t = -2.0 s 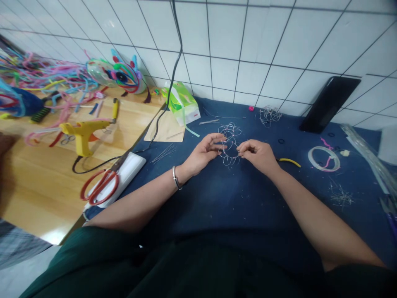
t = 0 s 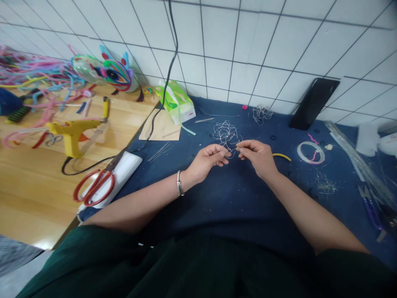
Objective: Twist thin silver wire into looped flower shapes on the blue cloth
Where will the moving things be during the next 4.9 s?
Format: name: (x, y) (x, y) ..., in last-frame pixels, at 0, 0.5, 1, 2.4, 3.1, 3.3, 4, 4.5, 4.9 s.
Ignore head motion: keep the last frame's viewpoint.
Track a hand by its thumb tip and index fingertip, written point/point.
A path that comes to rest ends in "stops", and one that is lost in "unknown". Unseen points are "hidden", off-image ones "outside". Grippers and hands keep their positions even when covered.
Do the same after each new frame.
left hand: (226, 153)/(228, 153) (224, 151)/(224, 150) (223, 150)/(223, 150) (223, 150)/(222, 150) (219, 146)/(218, 146) (219, 146)/(217, 146) (220, 147)/(219, 147) (223, 150)/(223, 150) (226, 150)/(225, 152)
right hand: (240, 148)/(237, 145) (242, 150)/(238, 148) (243, 153)/(236, 154) (239, 157)/(235, 157) (252, 148)/(248, 146) (245, 146)/(244, 144) (237, 151)/(233, 149) (236, 152)/(234, 149) (238, 151)/(238, 149)

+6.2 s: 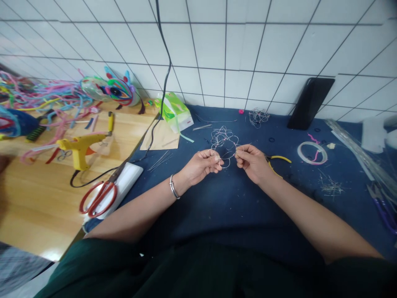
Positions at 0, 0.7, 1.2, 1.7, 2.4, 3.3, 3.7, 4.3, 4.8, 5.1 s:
looped silver wire flower: (227, 152) (230, 155) (227, 152) (223, 142) (229, 152) (247, 119) (245, 125) (244, 128) (241, 133) (240, 134)
left hand: (219, 158)/(219, 158) (221, 158)/(221, 158) (220, 158)/(218, 155) (217, 151)/(214, 152) (229, 160)/(226, 157) (244, 134)/(244, 118) (233, 125)/(235, 118) (239, 135)/(238, 122) (235, 135)/(236, 127) (235, 129)/(235, 131)
right hand: (238, 152)/(239, 151) (232, 158)/(233, 156) (233, 156)/(234, 156) (247, 146)/(247, 146) (232, 159)/(228, 159) (262, 122)/(261, 123) (263, 123)/(260, 123) (258, 126)/(255, 125) (253, 129)/(251, 129) (253, 130)/(250, 130)

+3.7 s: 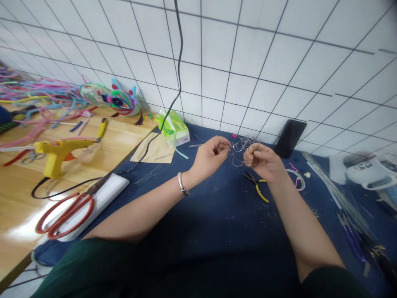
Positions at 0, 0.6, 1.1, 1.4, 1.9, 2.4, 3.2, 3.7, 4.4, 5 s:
looped silver wire flower: (239, 152) (238, 155) (234, 158) (234, 159) (234, 158) (234, 159) (235, 158) (236, 158) (240, 156) (241, 156)
left hand: (229, 151)/(231, 146) (233, 160)/(233, 149) (229, 159)/(231, 152) (230, 154)/(230, 155) (228, 149)/(228, 152) (225, 148)/(226, 152) (225, 148)/(227, 152) (226, 148)/(228, 153) (234, 161)/(233, 153) (235, 170)/(236, 155)
right hand: (254, 153)/(252, 153) (250, 155)/(247, 153) (246, 156)/(243, 156) (245, 157)/(242, 156) (245, 155)/(242, 155) (244, 153)/(241, 153) (248, 150)/(244, 148) (248, 148)/(246, 152) stops

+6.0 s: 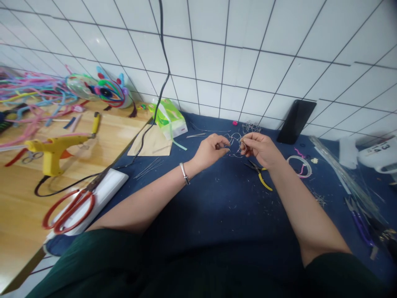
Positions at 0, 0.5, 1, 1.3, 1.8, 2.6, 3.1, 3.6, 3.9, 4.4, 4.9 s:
looped silver wire flower: (235, 145) (232, 142) (227, 141) (229, 142) (228, 145) (227, 144) (227, 145) (229, 147) (229, 152) (226, 152) (228, 142)
left hand: (227, 150)/(229, 146) (223, 146)/(227, 143) (223, 146)/(225, 142) (225, 148)/(228, 144) (226, 151)/(229, 147) (224, 148)/(225, 145) (225, 150)/(227, 145) (222, 151)/(231, 139) (222, 151)/(232, 144) (222, 146)/(225, 138) (220, 143)/(220, 139)
right hand: (244, 139)/(242, 142) (243, 141)/(244, 136) (237, 144)/(237, 147) (242, 142)/(241, 138) (240, 144)/(236, 140) (238, 146)/(235, 139) (237, 146)/(234, 142) (234, 149)/(233, 149) (232, 154)/(231, 150) (233, 154)/(232, 154) (239, 147)/(237, 147)

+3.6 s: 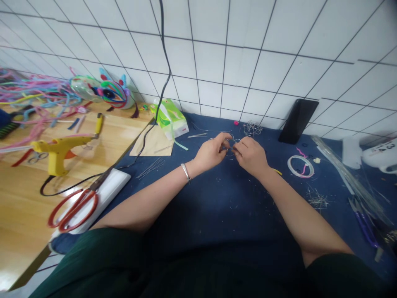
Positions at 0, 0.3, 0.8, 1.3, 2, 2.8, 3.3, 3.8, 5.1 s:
looped silver wire flower: (230, 147) (230, 152) (227, 152) (229, 142) (231, 145) (245, 160) (246, 163) (248, 165) (246, 167)
left hand: (223, 151)/(232, 139) (224, 151)/(233, 144) (223, 146)/(226, 138) (221, 143)/(221, 139) (231, 150)/(229, 149) (237, 163)/(237, 162) (238, 162)/(238, 166) (241, 167)/(238, 165) (238, 163)/(241, 164)
right hand: (236, 149)/(235, 149) (233, 153)/(232, 150) (234, 153)/(234, 154) (240, 147)/(238, 147) (239, 147)/(237, 146) (257, 162)/(255, 161) (257, 167)/(256, 166) (259, 167)/(259, 165) (257, 169)/(256, 167)

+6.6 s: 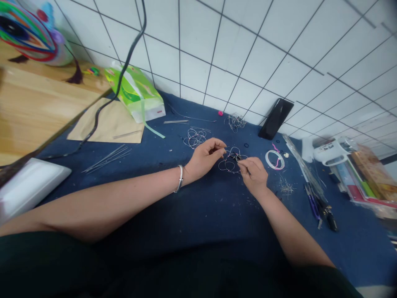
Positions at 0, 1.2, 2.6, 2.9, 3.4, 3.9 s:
left hand: (224, 150)/(226, 147) (224, 151)/(226, 149) (225, 151)/(226, 148) (224, 150)/(226, 148) (222, 152)/(225, 149) (226, 158)/(233, 158)

